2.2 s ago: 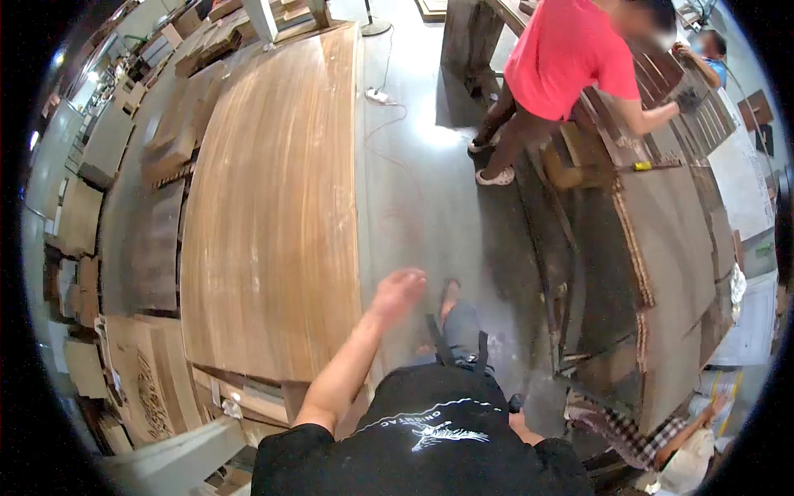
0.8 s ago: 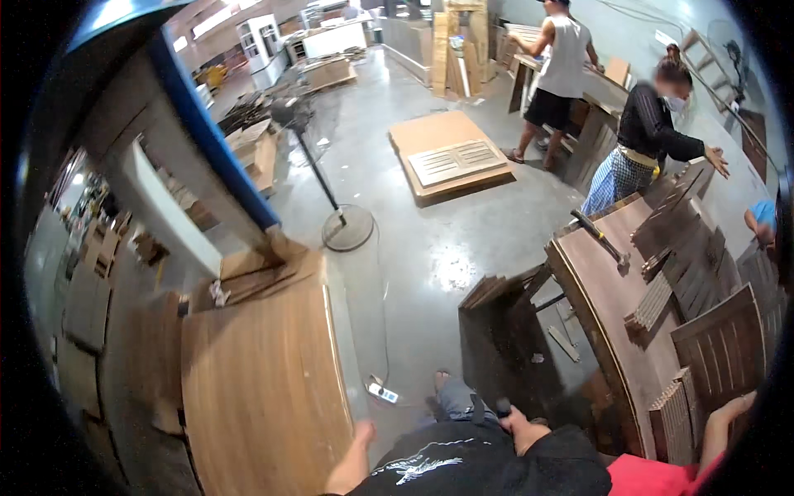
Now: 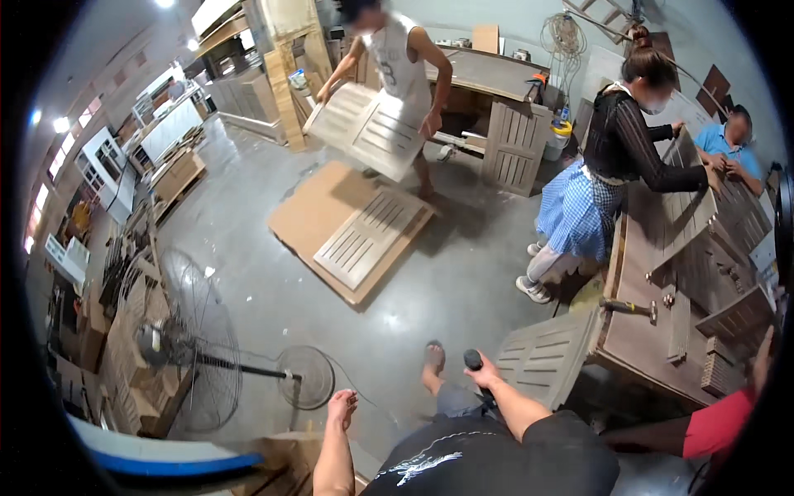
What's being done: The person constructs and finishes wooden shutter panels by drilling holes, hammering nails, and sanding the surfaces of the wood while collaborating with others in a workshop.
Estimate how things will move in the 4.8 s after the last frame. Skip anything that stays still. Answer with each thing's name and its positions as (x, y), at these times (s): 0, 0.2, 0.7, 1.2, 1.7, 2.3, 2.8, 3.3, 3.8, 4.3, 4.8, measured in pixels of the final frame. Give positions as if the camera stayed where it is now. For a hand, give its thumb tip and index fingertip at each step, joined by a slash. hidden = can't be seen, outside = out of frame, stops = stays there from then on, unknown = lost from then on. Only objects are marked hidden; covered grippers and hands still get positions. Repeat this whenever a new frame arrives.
blue cordless drill: (474, 362) (487, 350) (508, 306) (513, 201) (510, 126) (488, 80) stops
left hand: (353, 399)/(354, 398) (375, 342)/(376, 343) (424, 220)/(428, 222) (451, 136)/(451, 137) (448, 114)/(451, 114) (469, 98)/(472, 96) (465, 97)/(467, 98) (462, 89)/(462, 91) stops
right hand: (463, 374)/(475, 353) (479, 357)/(493, 342) (495, 309)/(503, 312) (509, 229)/(515, 233) (504, 128)/(508, 127) (487, 84)/(488, 76) (483, 90)/(482, 82) (483, 89)/(481, 80) stops

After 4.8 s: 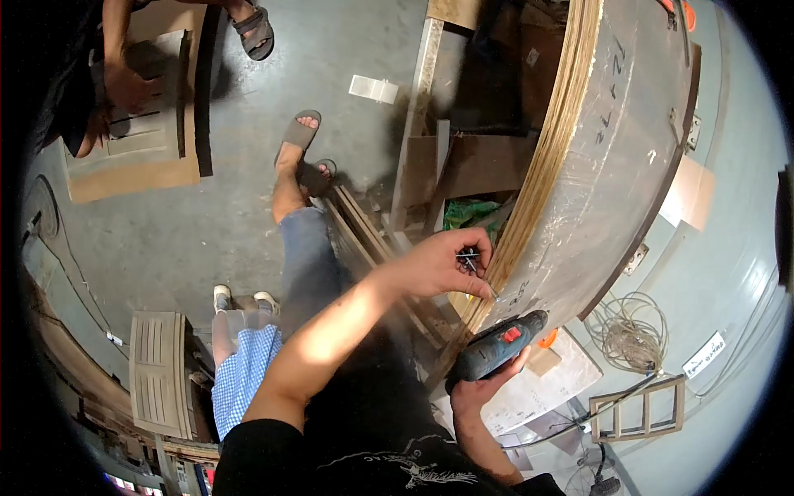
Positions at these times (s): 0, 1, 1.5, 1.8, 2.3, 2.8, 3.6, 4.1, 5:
handful of metal screws: (469, 262) (468, 260) (461, 270) (459, 273) (458, 301) (458, 306) (459, 312) (459, 310) (460, 305)
left hand: (486, 296)/(484, 269) (489, 296)/(480, 266) (483, 297)/(479, 278) (481, 297)/(479, 285) (480, 296)/(486, 291) (481, 308)/(486, 293) (489, 308)/(478, 284) (493, 306)/(472, 274) (491, 304)/(479, 273)

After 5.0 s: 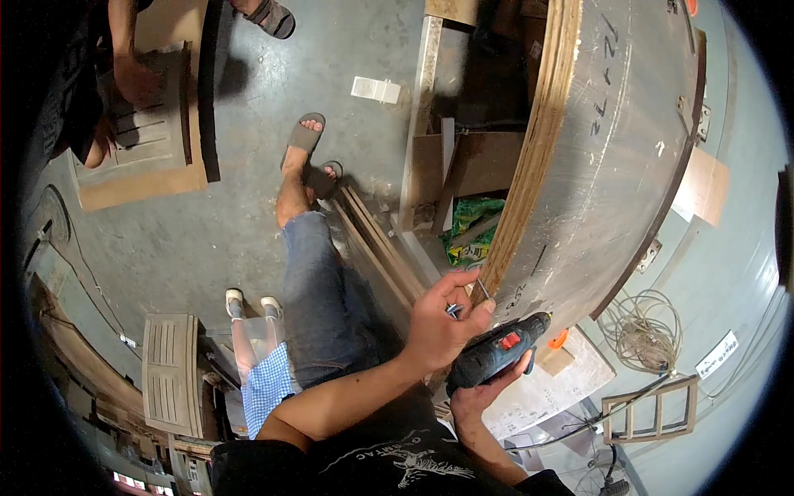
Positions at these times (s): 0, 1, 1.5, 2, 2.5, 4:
blue cordless drill: (499, 352) (481, 324) (532, 298) (604, 238) (596, 258) (596, 258)
orange-handled claw hammer: hidden outside outside outside outside (335, 305)
handful of metal screws: (457, 309) (440, 260) hidden hidden hidden hidden
left hand: (488, 308)/(477, 276) (465, 261)/(455, 239) (389, 272)/(396, 258) (416, 228)/(390, 228) (612, 87)/(592, 112) (489, 168)/(512, 224)
right hand: (465, 362)/(528, 348) (463, 352)/(519, 334) (516, 325)/(570, 303) (604, 238)/(631, 231) outside (337, 262)/(353, 229)

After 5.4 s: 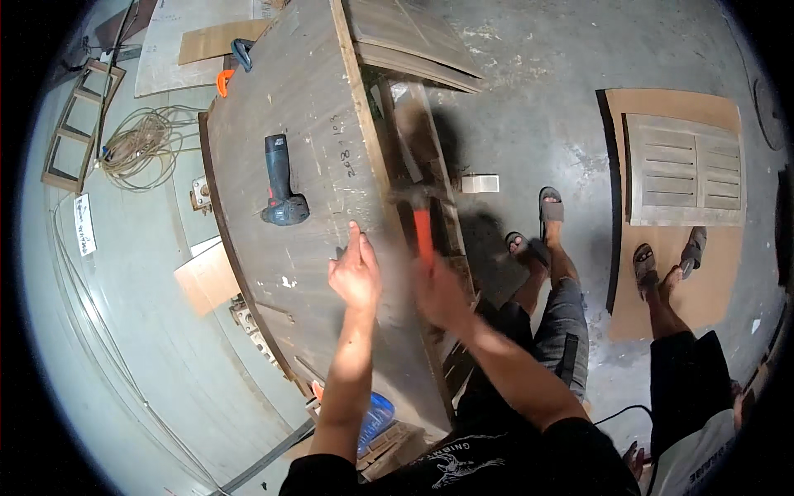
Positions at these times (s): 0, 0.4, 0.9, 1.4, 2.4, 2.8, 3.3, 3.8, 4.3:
orange-handled claw hammer: (423, 236) (429, 223) (434, 207) (553, 172) (418, 213) (483, 276) (566, 318) (447, 313) (473, 288)
left hand: (360, 240)/(351, 225) (361, 241)/(352, 227) (357, 242)/(349, 229) (356, 242)/(347, 228) (356, 241)/(348, 229) (373, 285)/(366, 269) (374, 285)/(365, 268) (377, 284)/(368, 266) (371, 288)/(361, 271)
right hand: (446, 255)/(448, 245) (463, 242)/(454, 241) (454, 235)/(452, 238) (522, 193)/(503, 210) (431, 229)/(438, 234) (469, 301)/(463, 303) (530, 320)/(505, 325) (465, 327)/(457, 323) (472, 318)/(469, 323)

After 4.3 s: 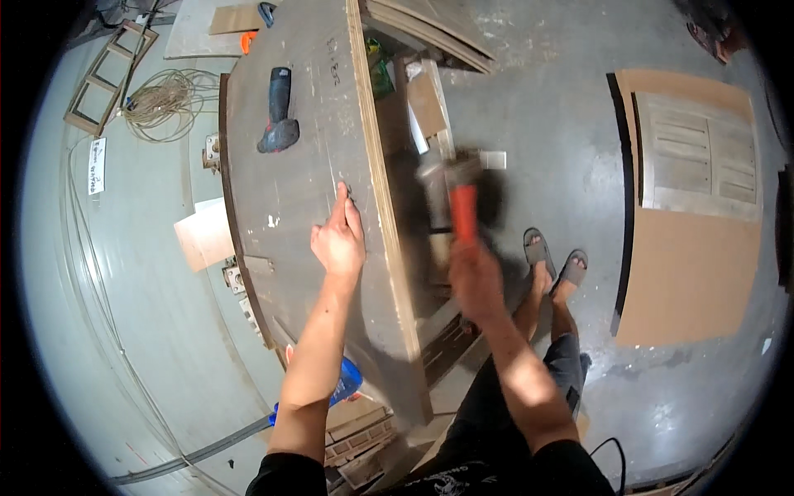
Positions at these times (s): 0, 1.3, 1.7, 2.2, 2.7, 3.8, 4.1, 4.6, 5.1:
orange-handled claw hammer: (463, 213) (543, 261) (483, 260) (608, 243) (464, 44) outside (395, 16) (470, 3) (426, 27)
left hand: (348, 202)/(342, 184) (351, 201)/(345, 183) (360, 203)/(350, 188) (386, 89)/(345, 81) (354, 87)/(348, 70) (341, 100)/(336, 81) (342, 98)/(338, 80) stops
right hand: (459, 250)/(457, 262) (493, 285)/(488, 298) (478, 284)/(476, 288) (597, 258)/(595, 262) (462, 63)/(454, 82) (467, 7)/(444, 20) (401, 28)/(401, 40) (441, 17)/(426, 39) (409, 39)/(409, 50)

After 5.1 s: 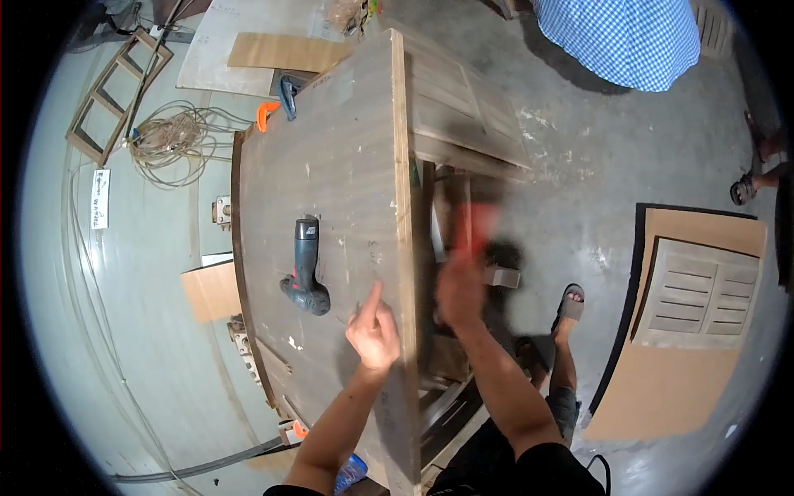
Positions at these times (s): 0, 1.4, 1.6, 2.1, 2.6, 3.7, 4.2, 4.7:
orange-handled claw hammer: (471, 231) (463, 301) (472, 315) (454, 306) (569, 316) (401, 274) (407, 275) (503, 383)
left hand: (374, 306)/(373, 284) (389, 304)/(382, 280) (386, 301)/(383, 278) (376, 301)/(376, 280) (370, 302)/(370, 280) (392, 328)/(380, 309) (394, 330)/(388, 310) (387, 379)/(387, 362)
right hand: (451, 257)/(447, 252) (447, 330)/(444, 323) (465, 332)/(456, 340) (465, 323)/(461, 324) (524, 321)/(503, 325) (419, 294)/(445, 280) (426, 300)/(456, 292) (502, 405)/(514, 400)

